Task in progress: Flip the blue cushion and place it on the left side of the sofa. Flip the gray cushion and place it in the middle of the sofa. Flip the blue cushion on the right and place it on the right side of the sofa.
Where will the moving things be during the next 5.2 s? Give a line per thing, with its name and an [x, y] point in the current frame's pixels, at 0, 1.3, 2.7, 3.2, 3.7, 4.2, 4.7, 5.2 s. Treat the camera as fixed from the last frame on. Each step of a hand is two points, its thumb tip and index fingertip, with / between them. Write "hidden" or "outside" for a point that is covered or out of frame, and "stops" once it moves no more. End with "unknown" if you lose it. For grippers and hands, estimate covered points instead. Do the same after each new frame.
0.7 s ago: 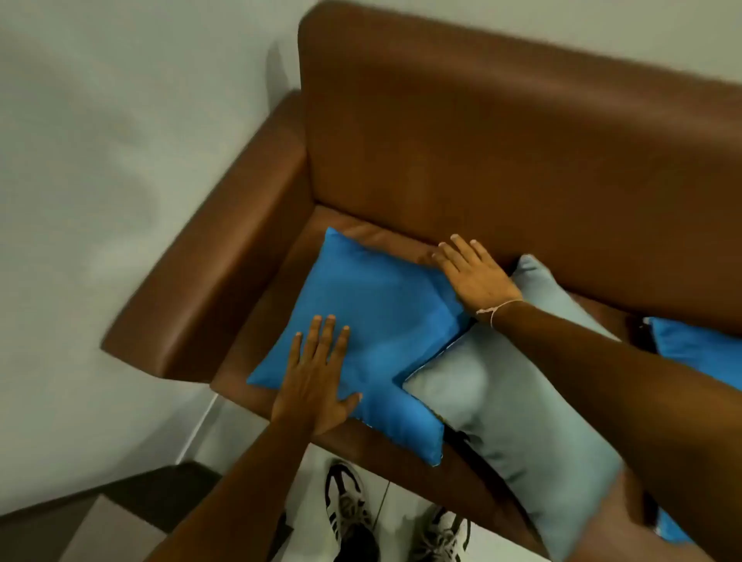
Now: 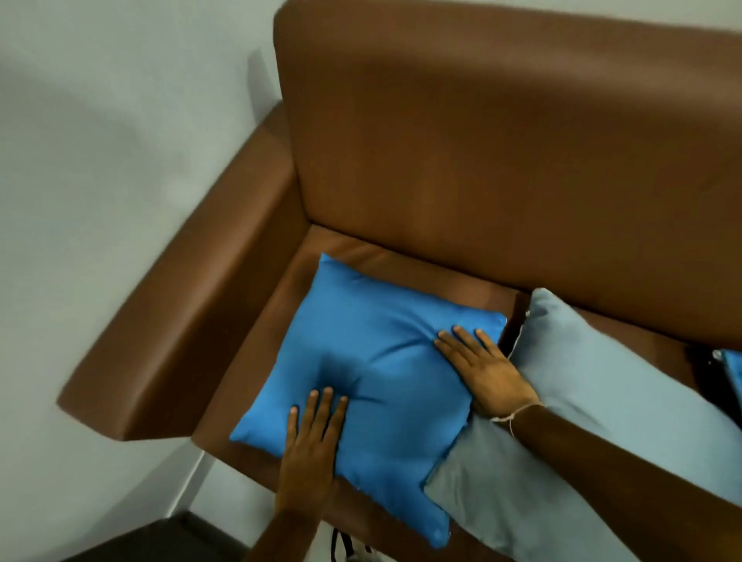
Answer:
blue cushion with fan-patterned side: [371, 377] [346, 169] [339, 174] stops
gray cushion with cream floral side: [580, 435] [580, 435] [615, 393] [621, 262] [651, 269] stops
blue cushion with fan-patterned side: [733, 373] [733, 373] [733, 373] [733, 373] [733, 373] [733, 373] outside outside
left hand: [353, 457]/[343, 404] [291, 117]/[275, 86] [504, 390]/[475, 363] [565, 213]/[550, 211] outside [713, 479]/outside outside outside
right hand: [468, 377]/[439, 336] [457, 167]/[484, 153] outside outside outside outside outside outside

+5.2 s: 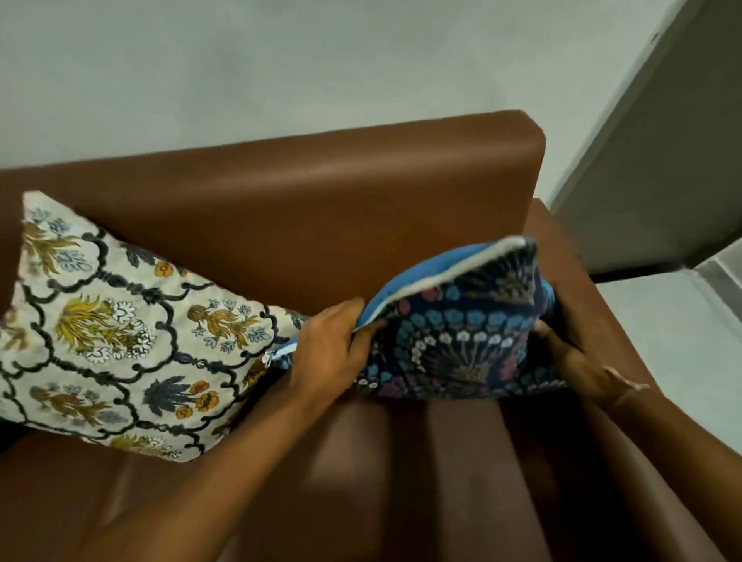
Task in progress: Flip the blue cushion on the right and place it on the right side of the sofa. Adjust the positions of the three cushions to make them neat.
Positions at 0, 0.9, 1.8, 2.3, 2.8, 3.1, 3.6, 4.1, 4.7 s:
gray cushion with cream floral side: [122, 342] [122, 342] [122, 342] [122, 342] [122, 342] [122, 342] [128, 347] [131, 326] [120, 325]
blue cushion with fan-patterned side: [452, 330] [435, 287] [277, 321] stops
left hand: [375, 315]/[360, 327] [384, 249]/[364, 240] outside outside outside outside [71, 392]/[50, 333] [64, 374]/[32, 294] [151, 376]/[110, 286]
right hand: [529, 318]/[528, 272] [500, 234]/[504, 241] outside outside outside outside [167, 365]/[208, 298] [174, 346]/[207, 282] [270, 328]/[311, 257]

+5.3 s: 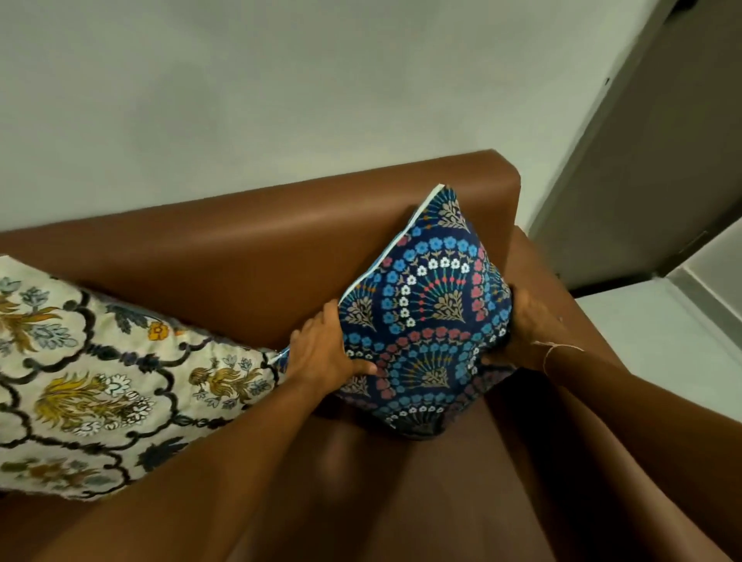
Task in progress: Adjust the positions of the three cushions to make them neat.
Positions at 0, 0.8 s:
left hand: [382, 370]/[338, 305] [377, 372]/[325, 289]
right hand: [482, 368]/[504, 291] [486, 355]/[519, 284]

